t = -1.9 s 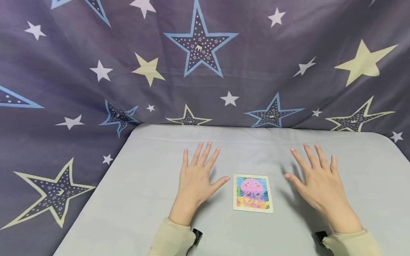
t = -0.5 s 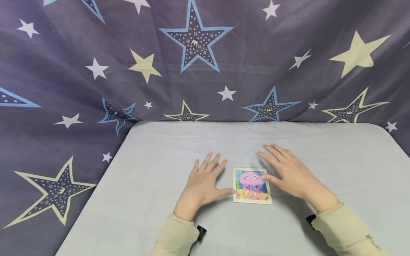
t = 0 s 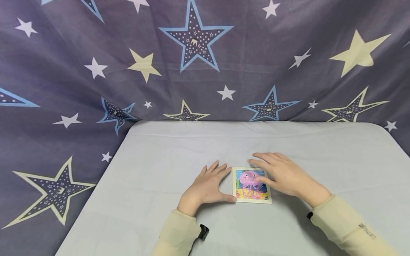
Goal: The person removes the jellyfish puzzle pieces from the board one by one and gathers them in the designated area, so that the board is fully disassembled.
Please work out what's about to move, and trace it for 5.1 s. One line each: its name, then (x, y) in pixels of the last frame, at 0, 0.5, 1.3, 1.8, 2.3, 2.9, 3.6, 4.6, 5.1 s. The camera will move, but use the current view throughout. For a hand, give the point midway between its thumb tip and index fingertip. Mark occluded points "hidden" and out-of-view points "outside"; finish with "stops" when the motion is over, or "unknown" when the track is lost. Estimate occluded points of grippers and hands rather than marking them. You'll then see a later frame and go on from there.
right hand: (247, 170) (242, 172) (235, 174) (237, 173) (237, 172) (235, 174) (235, 175) (236, 173) (240, 168)

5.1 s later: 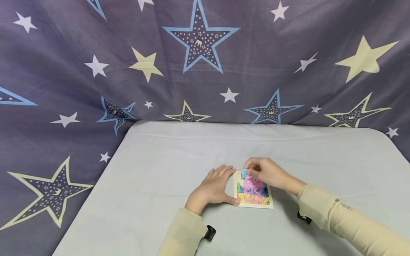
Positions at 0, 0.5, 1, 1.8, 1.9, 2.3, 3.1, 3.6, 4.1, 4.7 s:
blue and pink corner puzzle piece: (246, 174) (262, 166) (275, 156) (278, 154) stops
right hand: (242, 171) (257, 163) (271, 152) (273, 150) (273, 151) (273, 151) (273, 153) (271, 155) (259, 165) (247, 176)

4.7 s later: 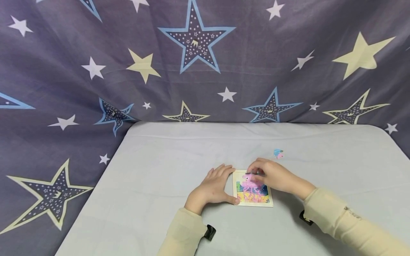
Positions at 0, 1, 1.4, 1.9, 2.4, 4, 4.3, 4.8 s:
pink puzzle piece with jellyfish eyes: (249, 178) (249, 178) (249, 177) (250, 177) (251, 177) (253, 175) (257, 167) (268, 159)
right hand: (246, 175) (243, 179) (243, 179) (242, 178) (245, 178) (249, 173) (253, 165) (264, 155)

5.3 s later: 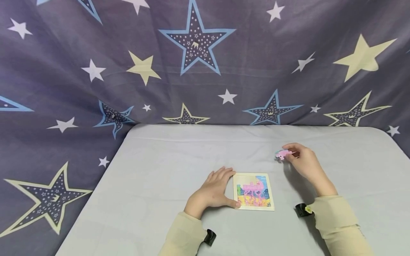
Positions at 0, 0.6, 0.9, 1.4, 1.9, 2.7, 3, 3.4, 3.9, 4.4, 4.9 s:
pink puzzle piece with jellyfish eyes: (284, 154) (295, 153) (296, 155) stops
right hand: (281, 151) (291, 151) (292, 153) (294, 155) (292, 154) (267, 163) (262, 170) (256, 177) (253, 182) stops

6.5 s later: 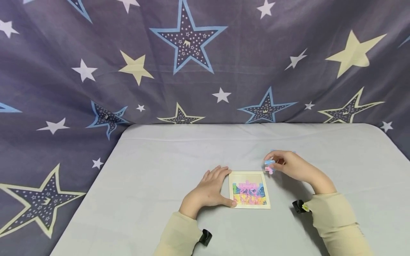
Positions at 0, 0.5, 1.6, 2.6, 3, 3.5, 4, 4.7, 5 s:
light blue and pink corner puzzle piece: (270, 166) (287, 158) (307, 154) stops
right hand: (263, 164) (281, 155) (306, 151) (296, 149) (274, 152) (257, 160) (244, 167) (234, 181) (233, 185)

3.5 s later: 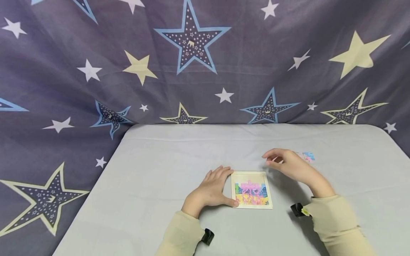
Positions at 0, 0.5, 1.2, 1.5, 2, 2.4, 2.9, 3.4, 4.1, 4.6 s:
right hand: (259, 160) (247, 167) (236, 181) (235, 185) stops

